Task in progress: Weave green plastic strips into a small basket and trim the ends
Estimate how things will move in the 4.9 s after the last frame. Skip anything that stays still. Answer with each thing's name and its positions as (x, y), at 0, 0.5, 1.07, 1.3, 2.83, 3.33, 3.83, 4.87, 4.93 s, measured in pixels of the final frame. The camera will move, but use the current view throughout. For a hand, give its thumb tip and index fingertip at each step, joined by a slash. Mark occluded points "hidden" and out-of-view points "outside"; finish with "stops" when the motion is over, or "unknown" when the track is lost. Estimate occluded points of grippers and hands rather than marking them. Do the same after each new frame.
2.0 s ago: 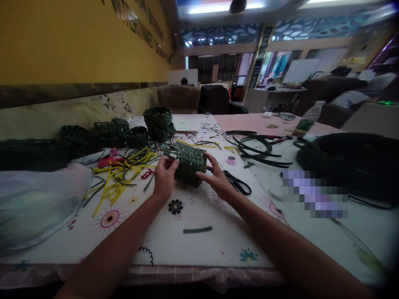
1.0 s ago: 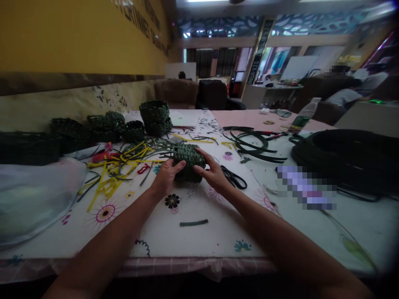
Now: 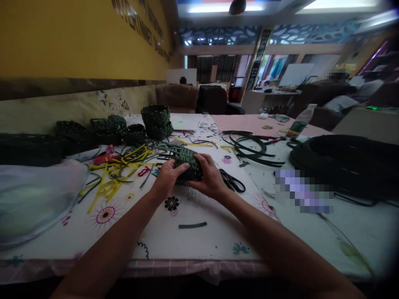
unfinished green woven basket: (187, 165) (198, 153) (191, 167) (190, 167) (180, 156) (189, 154) (192, 159) (181, 168) (182, 169)
left hand: (190, 164)/(188, 162) (172, 156)/(165, 146) (184, 177)/(176, 149) (185, 178)/(175, 147) (164, 155)/(163, 146) (180, 163)/(164, 145) (165, 152)/(164, 149) (169, 157)/(166, 156) (170, 157)/(166, 155)
right hand: (185, 181)/(191, 154) (212, 155)/(212, 152) (203, 173)/(204, 147) (200, 178)/(204, 146) (201, 167)/(204, 144) (201, 169)/(208, 142) (203, 176)/(192, 161) (194, 184)/(200, 148) (196, 183)/(199, 149)

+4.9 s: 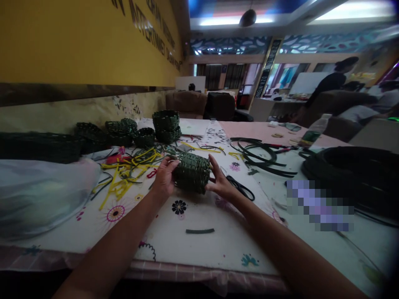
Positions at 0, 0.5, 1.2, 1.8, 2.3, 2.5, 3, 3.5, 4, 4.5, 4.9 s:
unfinished green woven basket: (191, 173) (197, 174) (202, 174) (203, 175) (205, 174) (204, 174) (203, 175) (203, 173) stops
left hand: (181, 161)/(176, 159) (184, 162)/(185, 163) (182, 161)/(186, 160) (191, 172)/(192, 169) (191, 173)/(194, 163) (192, 171)/(195, 166) (189, 170)/(190, 169) (192, 169)/(186, 171) (194, 171)/(187, 175) (194, 169)/(191, 165) (193, 170)/(187, 173)
right hand: (206, 188)/(209, 154) (203, 179)/(205, 159) (214, 178)/(208, 158) (212, 177)/(207, 159) (214, 174)/(209, 158) (213, 175)/(208, 159) (209, 175)/(207, 159) (209, 173)/(209, 159) stops

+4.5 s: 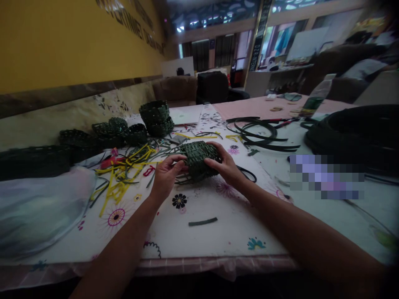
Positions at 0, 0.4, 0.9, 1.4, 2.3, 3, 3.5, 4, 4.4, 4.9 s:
left hand: (186, 162)/(183, 157) (185, 163)/(180, 166) (185, 163)/(175, 168) (186, 161)/(175, 168) (187, 163)/(177, 169) (196, 169)/(187, 175) (192, 168)/(186, 171) stops
right hand: (204, 160)/(206, 144) (202, 163)/(204, 146) (201, 163)/(203, 146) (200, 163)/(203, 146) (200, 164)/(201, 146) (196, 165)/(201, 151) (198, 164)/(204, 151) (198, 164)/(205, 152) (198, 165)/(206, 153) (197, 166)/(202, 154)

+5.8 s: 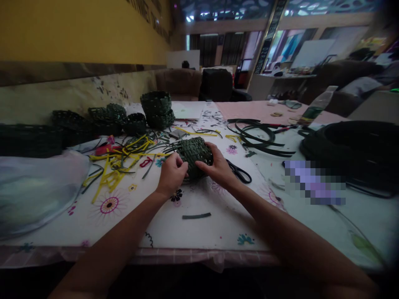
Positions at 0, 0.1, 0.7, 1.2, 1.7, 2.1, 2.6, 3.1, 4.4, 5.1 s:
unfinished green woven basket: (195, 156) (196, 156) (195, 156) (195, 155) (197, 155) (191, 150) (180, 151) (185, 152) (192, 154) (196, 156)
black-handled scissors: (238, 172) (238, 172) (238, 172) (238, 172) (238, 172) (227, 167) (226, 165) (236, 148) (197, 170) (199, 169)
left hand: (187, 163)/(183, 166) (188, 162)/(183, 166) (189, 159)/(183, 164) (189, 160)/(183, 165) (190, 158)/(187, 162) (177, 148)/(174, 152) (170, 147)/(167, 148) (179, 151)/(176, 152) (189, 157)/(188, 159) (193, 159)/(192, 163)
right hand: (197, 162)/(203, 143) (197, 161)/(204, 143) (197, 161)/(204, 143) (195, 162)/(204, 144) (202, 156)/(207, 138) (230, 173)/(228, 166) (235, 173)/(231, 161) (230, 158)/(232, 149) (196, 185)/(201, 165) (203, 182)/(202, 167)

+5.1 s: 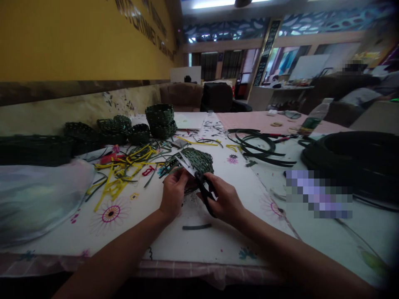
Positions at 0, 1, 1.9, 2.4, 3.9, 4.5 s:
black-handled scissors: (199, 179) (223, 164) (214, 179) (204, 179) (229, 169) (233, 172)
left hand: (193, 169)/(192, 172) (189, 168)/(185, 170) (189, 168)/(186, 171) (189, 168)/(188, 169) (190, 170)/(188, 171) (188, 174)/(180, 175)
right hand: (204, 192)/(202, 177) (219, 172)/(227, 162) (211, 189)/(209, 175) (207, 193)/(202, 178) (235, 175)/(234, 169) (204, 171)/(202, 153)

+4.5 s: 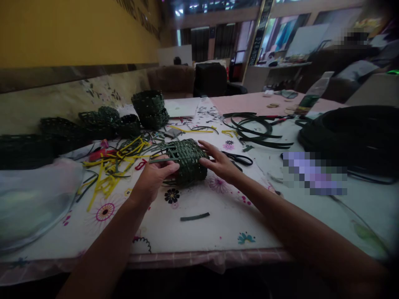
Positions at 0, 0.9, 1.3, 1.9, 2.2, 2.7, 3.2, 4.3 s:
right hand: (198, 160)/(196, 142) (193, 157)/(189, 144) (193, 158)/(190, 144) (193, 159)/(190, 145) (185, 165)/(190, 145) (183, 166)/(189, 145) (184, 168)/(190, 144) (186, 165)/(188, 143)

